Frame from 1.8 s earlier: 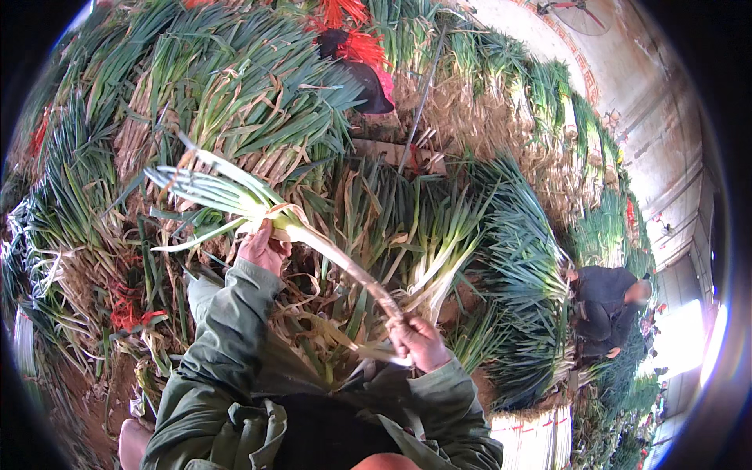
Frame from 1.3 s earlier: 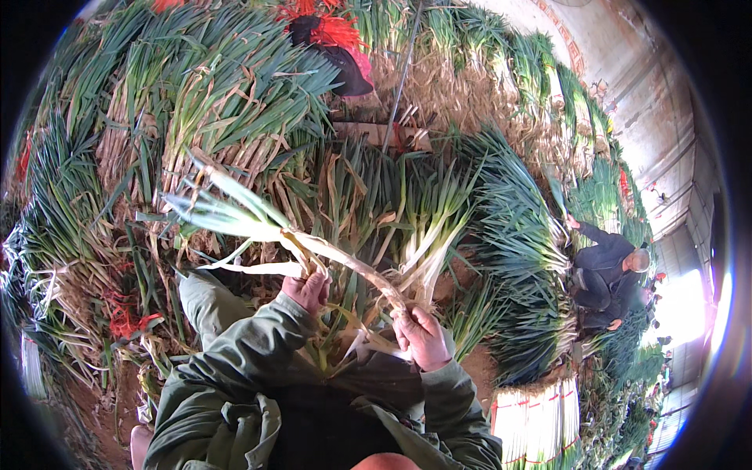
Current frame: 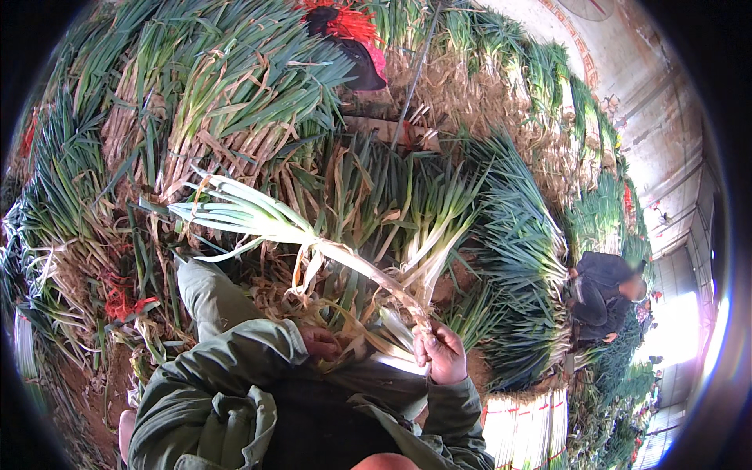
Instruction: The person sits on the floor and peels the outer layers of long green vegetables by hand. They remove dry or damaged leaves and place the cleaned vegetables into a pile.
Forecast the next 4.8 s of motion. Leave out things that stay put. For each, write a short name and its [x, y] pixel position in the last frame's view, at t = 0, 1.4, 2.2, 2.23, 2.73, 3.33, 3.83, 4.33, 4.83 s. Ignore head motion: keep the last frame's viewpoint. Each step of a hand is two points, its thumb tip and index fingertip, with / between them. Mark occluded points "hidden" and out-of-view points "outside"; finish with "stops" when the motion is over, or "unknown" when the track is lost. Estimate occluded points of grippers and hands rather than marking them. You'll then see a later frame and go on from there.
long green onion with white stalk: [308, 239] [305, 254] [313, 263] [314, 264] [326, 265] [329, 255] [329, 266] [319, 262] [262, 219]
left hand: [334, 349]/[340, 350] [305, 253]/[312, 248] [305, 262]/[309, 257] [308, 260]/[311, 256] [326, 251]/[324, 253] [324, 244]/[320, 246] [324, 248]/[322, 256] [307, 237]/[304, 237] [208, 179]/[211, 184]
right hand: [430, 336]/[415, 331] [313, 278]/[328, 271] [336, 294]/[331, 286] [342, 295]/[335, 288] [411, 321]/[403, 316] [367, 313]/[373, 295] [354, 312]/[353, 304] [374, 353]/[377, 352] [434, 365]/[436, 362]

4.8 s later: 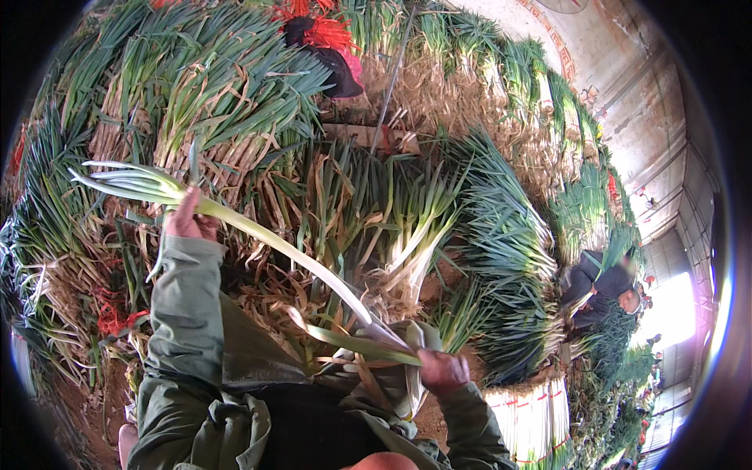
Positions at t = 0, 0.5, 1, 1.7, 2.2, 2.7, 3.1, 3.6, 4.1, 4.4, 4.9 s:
long green onion with white stalk: [244, 224] [209, 204] [231, 229] [262, 252] [262, 251] [265, 253] [267, 253] [270, 251] [266, 243] [266, 235] [273, 236]
left hand: [192, 188]/[195, 194] [136, 191]/[144, 191] [188, 214]/[195, 207] [232, 234]/[240, 229] [237, 234]/[242, 230] [242, 238]/[249, 234] [245, 241]/[251, 234] [253, 242]/[254, 231] [248, 234]/[246, 227] [248, 223]/[243, 216] [271, 237]/[257, 242]
right hand: [424, 360]/[426, 357] [477, 349]/[478, 346] [295, 349]/[292, 333] [303, 280]/[304, 258] [301, 277]/[301, 271] [302, 280]/[305, 269] [304, 274]/[312, 269] [319, 275]/[319, 272] [325, 280]/[340, 265] [345, 298]/[350, 289] [340, 291]/[344, 285]

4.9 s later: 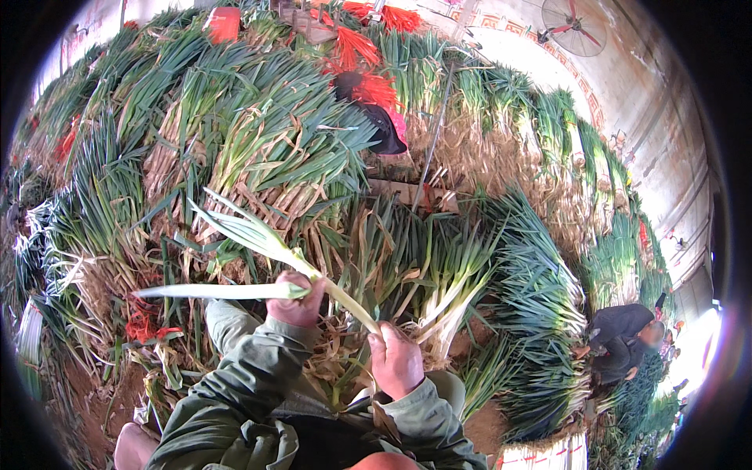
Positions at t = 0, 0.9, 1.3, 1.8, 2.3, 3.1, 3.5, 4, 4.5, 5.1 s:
long green onion with white stalk: [320, 280] [332, 279] [355, 261] [353, 276] [367, 330] [365, 345] [362, 347] [364, 355] [363, 350] [356, 347]
left hand: [317, 280]/[304, 283] [298, 335]/[270, 332] [174, 295]/[170, 295] [356, 381]/[356, 383] [346, 358]/[351, 352] [319, 320]/[331, 316] [321, 324]/[330, 318] [324, 333]/[333, 324] [316, 327]/[324, 319] [282, 321]/[291, 308]
right hand: [376, 336]/[380, 330] [395, 334]/[385, 329] [411, 318]/[407, 320] [432, 331]/[435, 312] [448, 357]/[443, 338] [390, 365]/[399, 342] [382, 360]/[386, 347] [391, 353]/[397, 355] [443, 331]/[441, 336] [625, 310]/[626, 306]

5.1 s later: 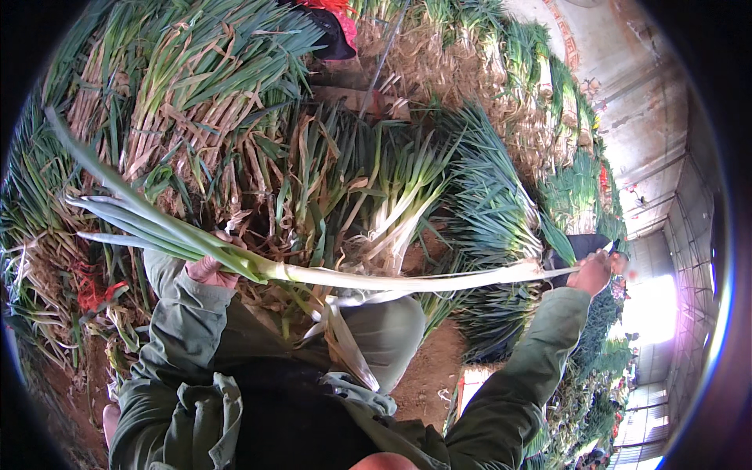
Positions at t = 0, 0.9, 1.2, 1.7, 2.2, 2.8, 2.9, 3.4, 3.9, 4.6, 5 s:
long green onion with white stalk: [300, 274] [250, 264] [260, 284] [258, 283] [246, 287] [257, 250] [262, 250] [281, 249] [282, 268] [285, 252] [287, 254]
left hand: [213, 255]/[221, 236] [139, 240]/[153, 231] [152, 246]/[163, 235] [148, 246]/[159, 235] [135, 250]/[146, 240] [171, 221]/[181, 216] [183, 219]/[192, 216] [213, 226]/[232, 234] [260, 244]/[272, 252] [276, 259]/[278, 245] [269, 258]/[281, 245]
right hand: [594, 249]/[594, 246] [489, 274]/[470, 251] [400, 318]/[366, 288] [526, 252]/[515, 256] [587, 251]/[572, 255] [287, 304]/[278, 283] [296, 300]/[291, 286] [288, 299]/[284, 263] [291, 282]/[283, 262] [302, 276]/[302, 253] [297, 284]/[302, 261]

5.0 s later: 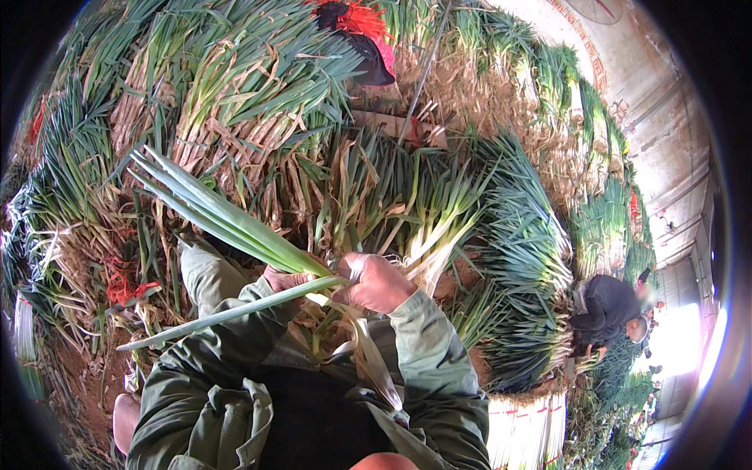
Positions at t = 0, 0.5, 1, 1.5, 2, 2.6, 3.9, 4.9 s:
long green onion with white stalk: [325, 273] [327, 273] [330, 274] [331, 276] [327, 273] [284, 245] [188, 149] [314, 170]
left hand: [307, 275]/[320, 264] [306, 266]/[312, 256] [312, 271]/[311, 257] [315, 274]/[312, 258] [310, 268]/[306, 252] [252, 230]/[253, 224] [109, 134]/[107, 108] [320, 171]/[326, 174]
right hand: [333, 301]/[340, 280] [348, 289]/[348, 282] [352, 294]/[353, 292] [354, 297]/[350, 292] [352, 304]/[360, 303] [425, 317]/[418, 310] [401, 305]/[397, 298] [365, 270]/[353, 268]

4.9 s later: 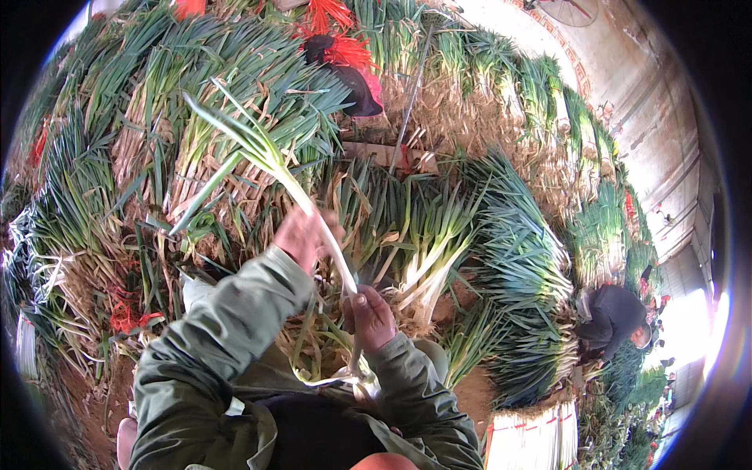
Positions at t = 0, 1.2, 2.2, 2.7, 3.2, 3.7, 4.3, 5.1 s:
long green onion with white stalk: [305, 204] [365, 229] [563, 161] [492, 207] [443, 257] [438, 249] stops
bunch of unpeeled green onions: [354, 235] [354, 235] [354, 235] [354, 235] [354, 235] [354, 235] [347, 228] [329, 186]
left hand: [309, 206]/[315, 208] [284, 286]/[287, 307] [297, 316]/[294, 313] [321, 325]/[312, 324] [323, 307]/[317, 304] [317, 299]/[301, 297] [322, 306]/[323, 299] [300, 252]/[298, 236]
right hand: [357, 297]/[346, 296] [396, 283]/[386, 290] [593, 199]/[586, 196] [472, 234]/[475, 231] [433, 271]/[438, 269] [363, 303]/[366, 303] [338, 291]/[329, 292] [312, 250]/[311, 243]

